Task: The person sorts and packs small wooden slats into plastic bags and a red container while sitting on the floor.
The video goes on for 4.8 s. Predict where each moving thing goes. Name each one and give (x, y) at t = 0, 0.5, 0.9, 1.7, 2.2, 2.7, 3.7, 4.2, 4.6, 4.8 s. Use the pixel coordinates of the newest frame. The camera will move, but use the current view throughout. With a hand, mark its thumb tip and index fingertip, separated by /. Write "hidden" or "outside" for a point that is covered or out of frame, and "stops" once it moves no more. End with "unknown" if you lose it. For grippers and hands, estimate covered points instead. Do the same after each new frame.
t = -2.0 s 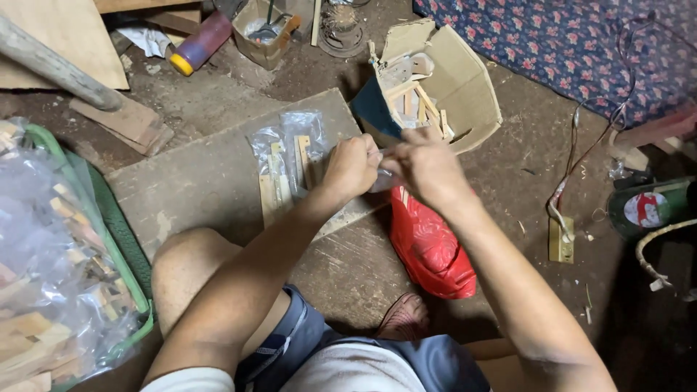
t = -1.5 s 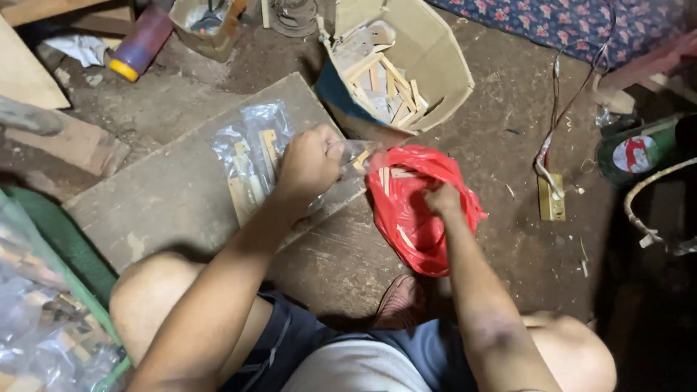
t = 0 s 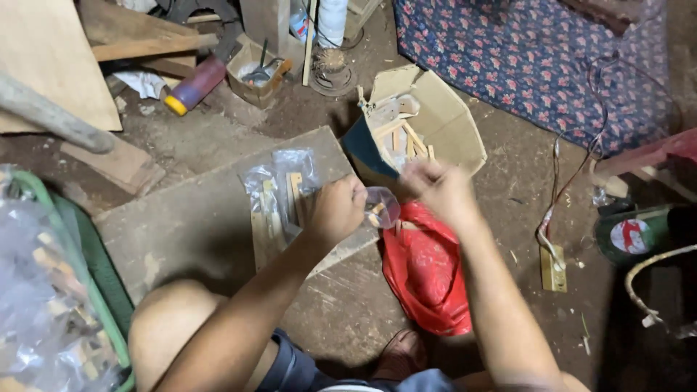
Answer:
clear plastic bag of wooden slats: (377, 208) (375, 206) (374, 197) (376, 200) (383, 195) (382, 193) (384, 187) (352, 142) (330, 151) (316, 155)
left hand: (362, 192)/(360, 197) (359, 192)/(355, 195) (361, 188)/(359, 189) (361, 192)/(361, 195) (365, 190)/(362, 199) (367, 181)/(367, 182) (384, 225)/(358, 163) (364, 191)/(351, 157) (334, 190)/(310, 153) (329, 190)/(292, 136)
right hand: (405, 178)/(403, 173) (413, 163)/(423, 165) (446, 150)/(444, 142) (445, 128)/(446, 129) (423, 156)/(431, 157) (438, 132)/(444, 128) (413, 159)/(415, 146) (345, 214)/(353, 195) (333, 214)/(334, 199) (305, 237)/(315, 228)

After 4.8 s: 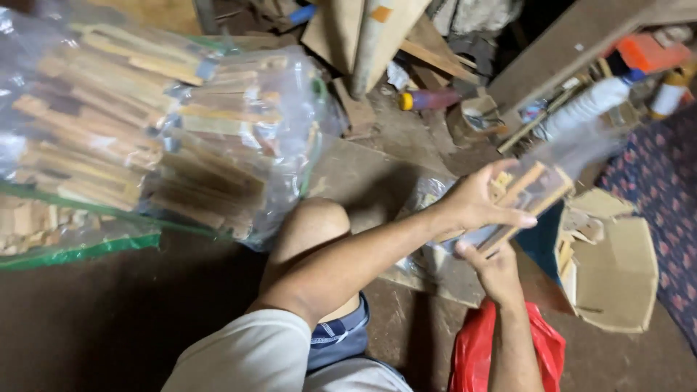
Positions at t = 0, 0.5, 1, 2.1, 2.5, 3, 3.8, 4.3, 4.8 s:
clear plastic bag of wooden slats: (528, 194) (379, 123) (293, 154) hidden hidden hidden hidden hidden hidden
clear plastic bag of wooden slats: (446, 208) (446, 208) (446, 208) (446, 208) (434, 228) (484, 216) (503, 246) (488, 262) (501, 264)
left hand: (536, 221)/(519, 170) (396, 110)/(396, 100) (290, 133)/(285, 125) (458, 133)/(460, 150) (478, 161)/(467, 171) (491, 172)/(457, 163) (497, 245)/(510, 235) (509, 243)/(486, 233) (511, 257)/(487, 248)
right hand: (457, 244)/(468, 245) (358, 177)/(369, 181) (283, 180)/(287, 173) (448, 184)/(446, 173) (440, 254)/(437, 259) (484, 253)/(484, 258) (536, 254)/(532, 257) (521, 259)/(522, 253) (520, 271)/(525, 254)

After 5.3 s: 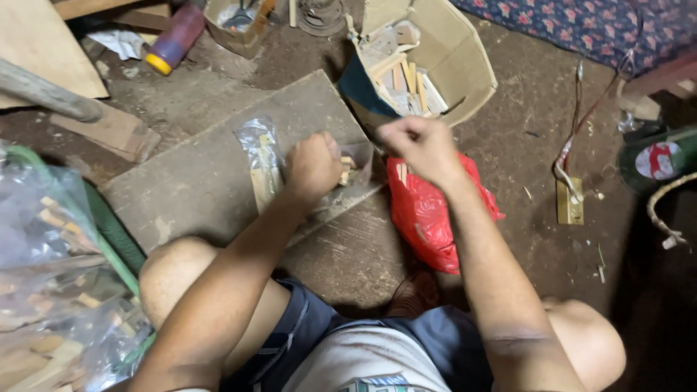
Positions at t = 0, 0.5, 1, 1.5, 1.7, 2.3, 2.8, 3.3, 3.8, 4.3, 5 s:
clear plastic bag of wooden slats: (348, 172) (357, 168) (351, 167) (365, 164) (367, 160) (360, 155) (365, 154) (361, 146) (330, 94) (323, 76) (336, 80)
thin wooden stick: hidden hidden (418, 184) (436, 134) (388, 144) hidden hidden hidden hidden hidden hidden
left hand: (337, 155)/(336, 156) (348, 154)/(346, 154) (347, 150)/(348, 150) (353, 145)/(354, 148) (354, 141)/(354, 145) (353, 134)/(355, 135) (358, 126)/(358, 129) (355, 116)/(357, 117) (327, 57)/(329, 59) (316, 46)/(318, 49) (330, 30)/(333, 31)
right hand: (386, 143)/(389, 140) (426, 183)/(417, 169) (421, 191)/(421, 178) (448, 133)/(452, 134) (385, 144)/(393, 139) (425, 196)/(428, 184) (490, 122)/(493, 123) (399, 123)/(400, 115) (418, 76)/(419, 81) (378, 59)/(377, 69) (382, 24)/outside

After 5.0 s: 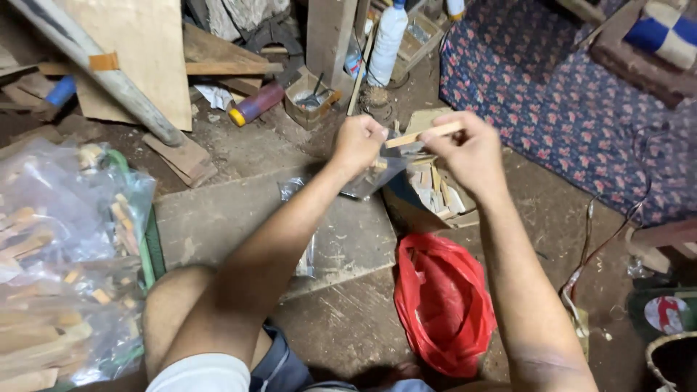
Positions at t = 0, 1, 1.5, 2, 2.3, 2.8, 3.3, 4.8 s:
clear plastic bag of wooden slats: (376, 169) (368, 166) (372, 168) (381, 171) (389, 179) (370, 188) (313, 183) (280, 166)
left hand: (380, 131)/(382, 133) (375, 124)/(374, 127) (375, 129)/(375, 131) (389, 134)/(388, 136) (394, 139)/(395, 141) (376, 146)/(379, 148) (306, 228)/(291, 149) (285, 176)/(260, 144)
right hand: (424, 138)/(435, 123) (439, 200)/(449, 202) (425, 201)/(433, 200) (456, 174)/(452, 183) (475, 160)/(470, 150) (395, 158)/(415, 143) (331, 146)/(327, 138) (283, 237)/(292, 221)

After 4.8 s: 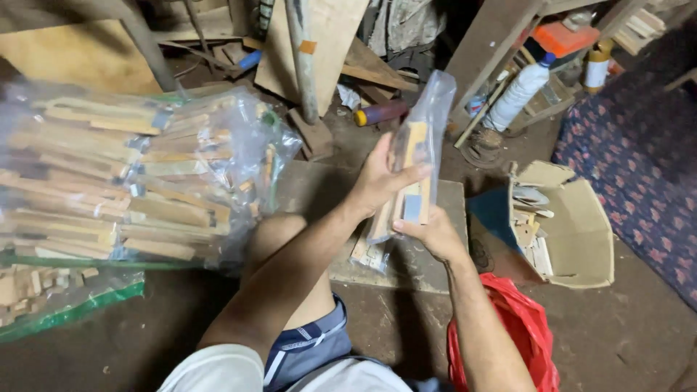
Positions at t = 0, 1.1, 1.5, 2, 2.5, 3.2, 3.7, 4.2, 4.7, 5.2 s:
clear plastic bag of wooden slats: (412, 163) (87, 185) (68, 217) (109, 101) (132, 115) (137, 128) (137, 128) hidden hidden hidden
clear plastic bag of wooden slats: (370, 250) (370, 250) (370, 250) (370, 250) (370, 250) (370, 250) (403, 217) (465, 229) (471, 237) (465, 249)
left hand: (429, 169)/(411, 139) (17, 120)/(5, 119) (20, 180)/(22, 180) outside/(12, 81) (85, 101)/(58, 101) (384, 117)/(372, 101) (410, 154)/(383, 170) (464, 208)/(462, 211) (477, 213)/(479, 214) (474, 228)/(473, 228)
right hand: (391, 223)/(402, 213) (214, 163)/(214, 154) (232, 156)/(228, 149) (171, 114)/(182, 113) (171, 137)/(178, 124) (415, 222)/(418, 230) (407, 229)/(409, 227) (480, 224)/(485, 227) (508, 311)/(506, 318) (467, 320)/(473, 325)

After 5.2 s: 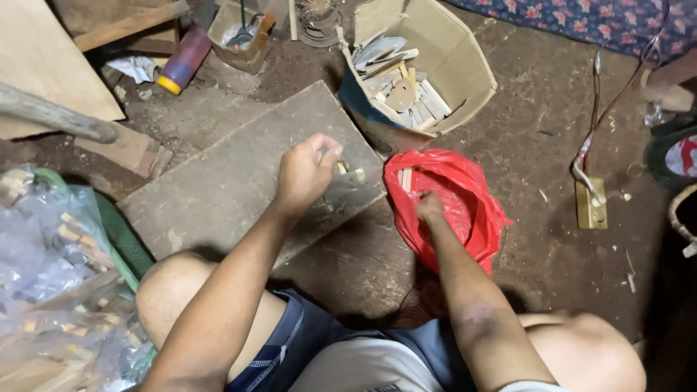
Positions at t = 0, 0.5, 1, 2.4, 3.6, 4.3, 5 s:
clear plastic bag of wooden slats: (346, 176) (340, 175) (340, 176) (350, 169) (349, 168) (352, 141) (349, 126)
thin wooden stick: hidden (417, 179) (370, 149) hidden hidden hidden hidden
left hand: (339, 152)/(339, 151) (335, 147)/(337, 144) (337, 144)/(337, 145) (343, 145)/(344, 146) (340, 137)/(344, 137) (337, 117)/(335, 124) (333, 106)/(334, 113)
right hand: (409, 198)/(416, 197) (426, 198)/(423, 198) (386, 155)/(399, 144) (438, 145)/(445, 138) (382, 137)/(383, 148) (436, 103)/(433, 94) (462, 50)/(468, 45)

